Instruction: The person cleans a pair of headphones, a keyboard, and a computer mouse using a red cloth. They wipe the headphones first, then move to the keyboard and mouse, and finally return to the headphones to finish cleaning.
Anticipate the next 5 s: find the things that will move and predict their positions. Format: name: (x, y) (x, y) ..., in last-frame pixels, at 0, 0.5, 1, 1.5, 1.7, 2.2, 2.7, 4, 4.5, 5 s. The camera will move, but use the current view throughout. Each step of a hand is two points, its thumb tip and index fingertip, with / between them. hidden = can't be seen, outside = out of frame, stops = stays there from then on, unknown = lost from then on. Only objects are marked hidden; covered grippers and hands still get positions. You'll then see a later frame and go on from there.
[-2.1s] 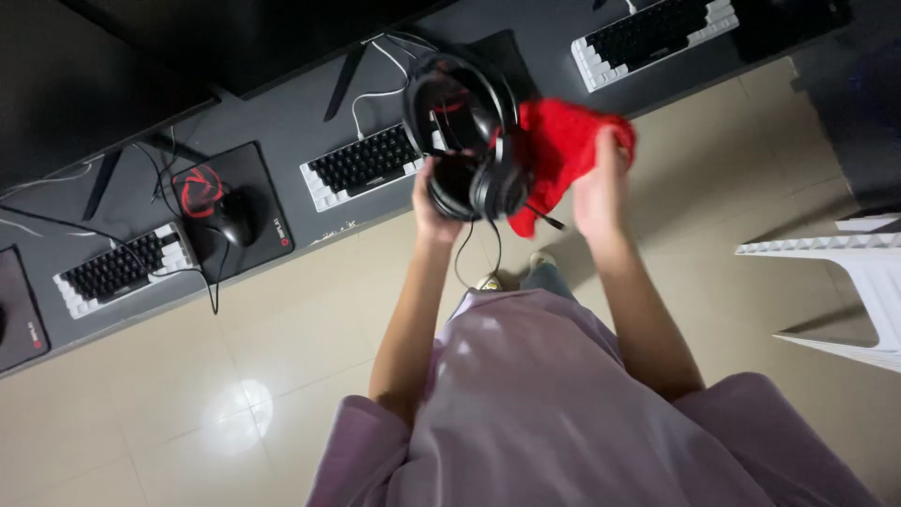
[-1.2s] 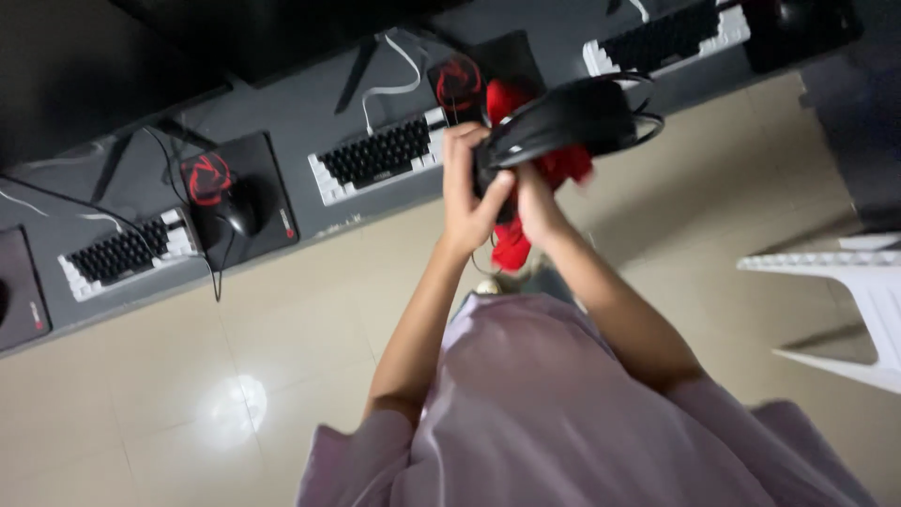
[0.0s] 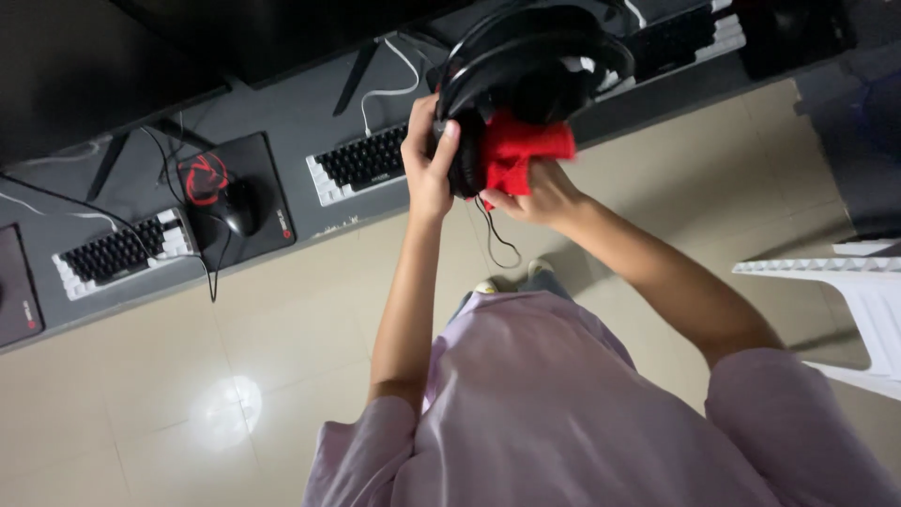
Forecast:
black over-ear headphones: (521, 85) (493, 103) (496, 144) (479, 185) (475, 187) (485, 207) (473, 204) (514, 180) (498, 161) (515, 153)
red cloth: (521, 152) (510, 175) (504, 162) (503, 167) (505, 166) (509, 192) (514, 216) (534, 215) (528, 181) (563, 192)
left hand: (457, 124)/(455, 101) (452, 135)/(449, 125) (485, 185)/(464, 161) (481, 211)/(465, 183) (478, 209)/(464, 188) (490, 242)/(482, 208) (480, 224)/(471, 180) (482, 221)/(489, 149) (485, 183)/(473, 143) (514, 145)/(467, 74)
right hand: (485, 193)/(485, 167) (541, 139)/(512, 143) (489, 212)/(479, 180) (485, 203)/(478, 190) (506, 161)/(505, 159) (508, 199)/(500, 183) (551, 187)/(526, 174) (615, 169)/(558, 145) (572, 156)/(521, 146) (537, 218)/(537, 153)

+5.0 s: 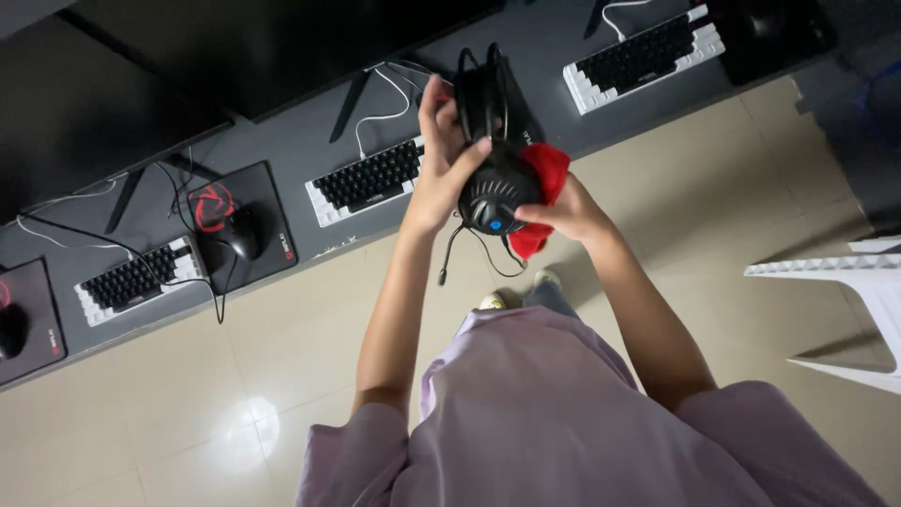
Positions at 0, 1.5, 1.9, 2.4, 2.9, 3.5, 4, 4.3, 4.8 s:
black over-ear headphones: (493, 152) (422, 62) (409, 20) outside outside outside outside hidden hidden
red cloth: (543, 190) (508, 208) (558, 203) (534, 9) outside outside outside (570, 104) (602, 169)
left hand: (487, 142)/(440, 77) (517, 75)/(477, 74) (516, 33)/(476, 40) outside unknown
right hand: (519, 216)/(518, 154) (510, 168)/(522, 164) (553, 164)/(557, 148) (466, 55)/outside outside outside outside (614, 12)/outside (624, 217)/(620, 220)

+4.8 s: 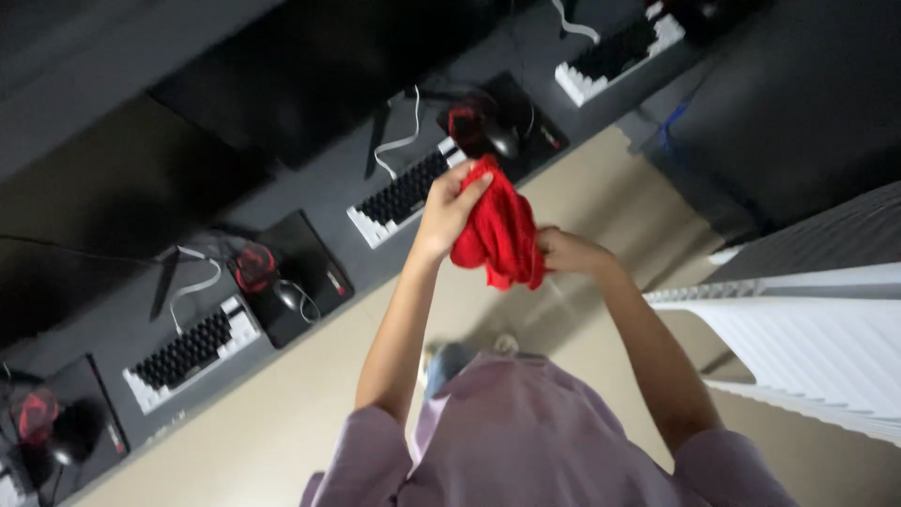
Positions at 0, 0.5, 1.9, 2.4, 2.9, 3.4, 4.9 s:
red cloth: (497, 225) (550, 263) (424, 231) (434, 376) (482, 438) (510, 474) (331, 407)
left hand: (490, 180)/(494, 184) (458, 247)/(444, 230) (425, 290)/(400, 274) (422, 396)/(416, 384) (456, 471)/(462, 443) (486, 484)/(487, 470) (318, 409)/(324, 398)
right hand: (535, 262)/(534, 264) (548, 248)/(521, 239) (421, 288)/(411, 274) (432, 343)/(416, 359) (490, 419)/(467, 427) (500, 435)/(484, 438) (321, 344)/(317, 301)

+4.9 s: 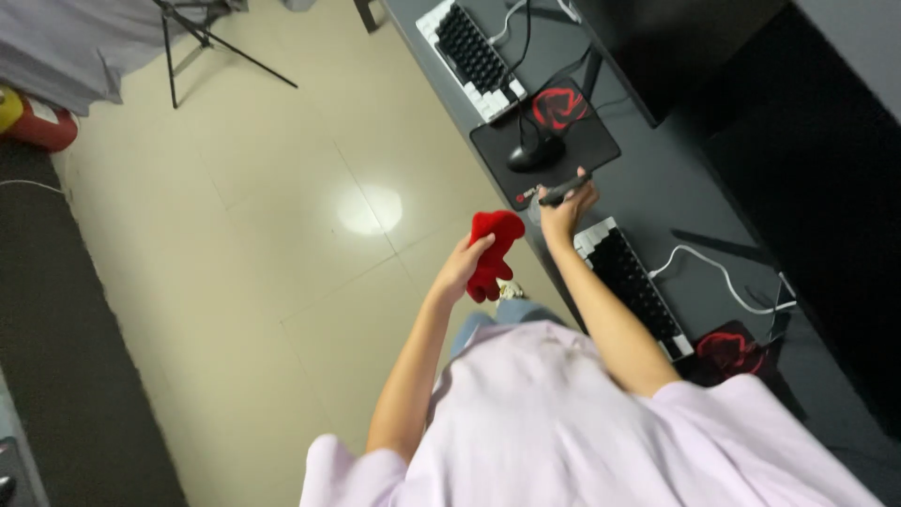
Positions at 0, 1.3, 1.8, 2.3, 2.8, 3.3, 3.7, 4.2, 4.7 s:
red cloth: (493, 251) (560, 341) (662, 384) (826, 454) (838, 491) outside outside outside outside
clear spray bottle with black trigger: (555, 201) (588, 396) (646, 467) (712, 489) (705, 498) outside outside outside outside
left hand: (489, 242)/(495, 236) (573, 341)/(574, 339) (724, 387)/(707, 393) (876, 475)/(851, 464) outside/(871, 491) outside outside outside outside
right hand: (535, 198)/(584, 176) (599, 376)/(612, 363) (659, 456)/(682, 445) (713, 477)/(745, 474) (717, 489)/(731, 485) outside outside outside outside

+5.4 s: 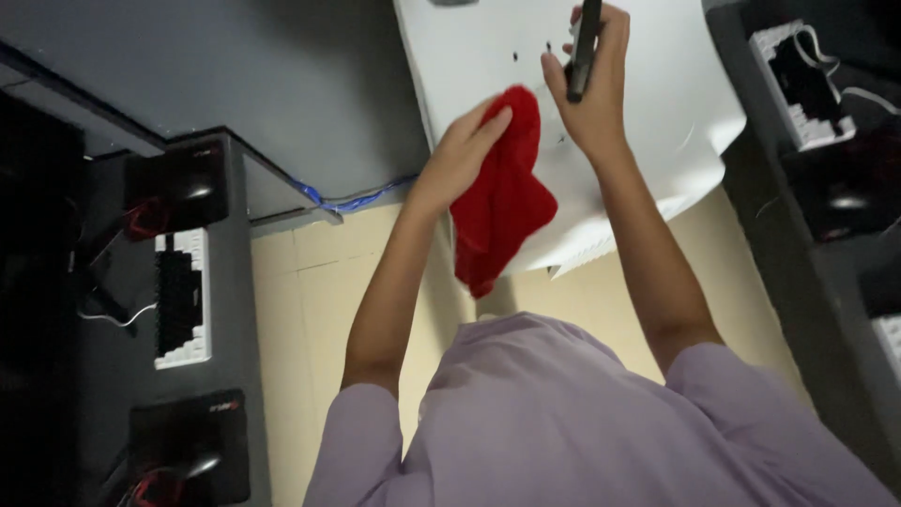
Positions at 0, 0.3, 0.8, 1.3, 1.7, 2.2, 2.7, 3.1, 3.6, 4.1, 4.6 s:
red cloth: (501, 190) (482, 220) (473, 210) (442, 183) (332, 199) (354, 240) (307, 184) (239, 224) (230, 217) (278, 181) (243, 198)
clear spray bottle with black trigger: (577, 77) (561, 76) (597, 101) (597, 101) hidden hidden hidden hidden hidden hidden hidden
left hand: (507, 111)/(519, 98) (479, 139)/(493, 127) (469, 139)/(490, 131) (426, 132)/(454, 125) (240, 149)/(268, 138) (260, 255)/(272, 243) (253, 265)/(167, 245) (222, 267)/(170, 249) (204, 259)/(139, 232) (227, 249)/(151, 222) (218, 256)/(146, 232)
right hand: (547, 60)/(584, 18) (525, 106)/(581, 18) (554, 136)/(622, 79) (441, 218)/(451, 166) (412, 208)/(408, 196) (357, 202)/(340, 198) (298, 212)/(293, 194) (208, 264)/(167, 235) (211, 246)/(184, 220) (232, 203)/(225, 167) (240, 209)/(221, 174)

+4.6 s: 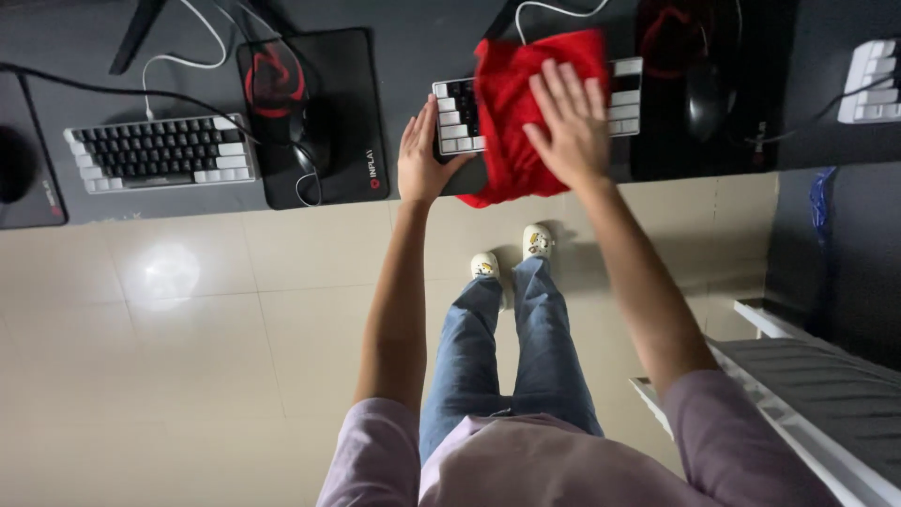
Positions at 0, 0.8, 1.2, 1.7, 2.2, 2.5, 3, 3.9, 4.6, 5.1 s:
red cloth: (535, 115) (574, 124) (597, 128) (564, 155) (608, 194) (621, 203) (651, 206) (490, 130) (516, 113) (464, 151)
white keyboard with black keys: (536, 107) (536, 107) (536, 107) (536, 107) (536, 107) (536, 107) (539, 148) (450, 123) (436, 124) (423, 119)
left hand: (471, 154)/(431, 99) (472, 168)/(447, 128) (562, 145)/(558, 134) (555, 152)/(547, 145) (604, 173)/(621, 152) (542, 176)/(555, 88) (581, 199)/(591, 85) (446, 135)/(421, 91) (395, 131)/(377, 76) (400, 122)/(383, 69)
right hand: (523, 124)/(533, 75) (574, 130)/(611, 92) (569, 171)/(597, 131) (552, 194)/(566, 165) (594, 181)/(582, 161) (594, 197)/(584, 173) (620, 187)/(609, 149) (458, 121)/(460, 101) (498, 121)/(517, 99) (479, 157)/(497, 129)

